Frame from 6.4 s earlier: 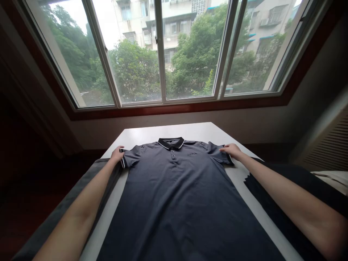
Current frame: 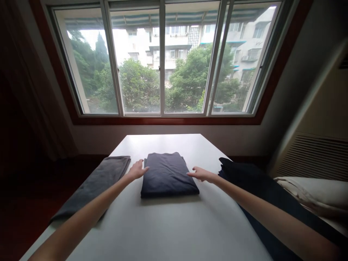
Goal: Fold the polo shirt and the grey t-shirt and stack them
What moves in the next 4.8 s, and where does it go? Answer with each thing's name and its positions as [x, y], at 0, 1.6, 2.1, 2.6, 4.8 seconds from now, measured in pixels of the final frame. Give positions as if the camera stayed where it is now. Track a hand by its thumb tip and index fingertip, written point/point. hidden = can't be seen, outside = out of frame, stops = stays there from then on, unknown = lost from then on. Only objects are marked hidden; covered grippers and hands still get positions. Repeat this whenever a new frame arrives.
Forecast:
navy polo shirt: [169, 175] [306, 163] [254, 183] stops
grey printed t-shirt: [95, 185] [95, 185] [95, 185] [104, 181] [170, 157]
left hand: [148, 167]/[144, 161] [242, 130]/[246, 116] [220, 183]/[221, 173] [119, 178]/[117, 175] [161, 142]/[160, 143]

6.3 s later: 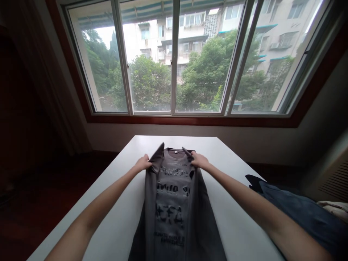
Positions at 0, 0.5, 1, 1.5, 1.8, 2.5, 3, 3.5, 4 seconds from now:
grey printed t-shirt: [175, 207] [178, 205] [174, 190] [174, 188] [174, 188] [170, 199] [177, 199] [171, 197] [172, 198]
left hand: [150, 166]/[150, 161] [138, 159]/[137, 156] [146, 147]/[145, 145] [154, 155]/[155, 152] [117, 151]/[116, 149] [99, 245]/[99, 228] outside/[86, 251] outside/[84, 257] outside
right hand: [193, 164]/[193, 158] [212, 161]/[214, 159] [211, 148]/[215, 144] [197, 158]/[193, 154] [244, 153]/[248, 149] [188, 256]/[180, 234] outside outside outside

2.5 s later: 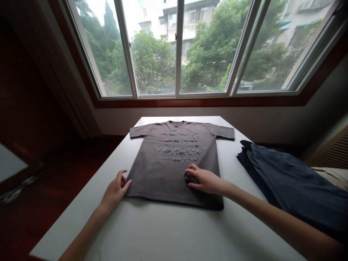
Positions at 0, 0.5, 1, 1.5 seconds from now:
left hand: [130, 178]/[128, 171] [123, 186]/[122, 181] [121, 190]/[122, 184] [120, 189]/[123, 187]
right hand: [192, 182]/[185, 173] [295, 210]/[282, 200] [246, 205]/[238, 198] [247, 202]/[246, 204]

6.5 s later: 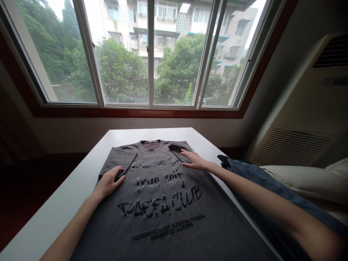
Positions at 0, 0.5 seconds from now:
right hand: [183, 164]/[180, 155] [188, 163]/[187, 158]

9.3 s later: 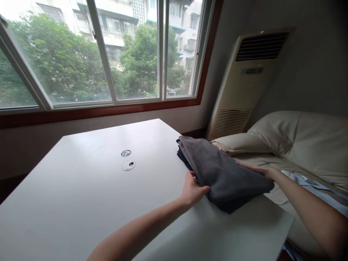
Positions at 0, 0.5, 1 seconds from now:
left hand: [210, 190]/[199, 177] [212, 175]/[207, 174] [192, 213]/[184, 192]

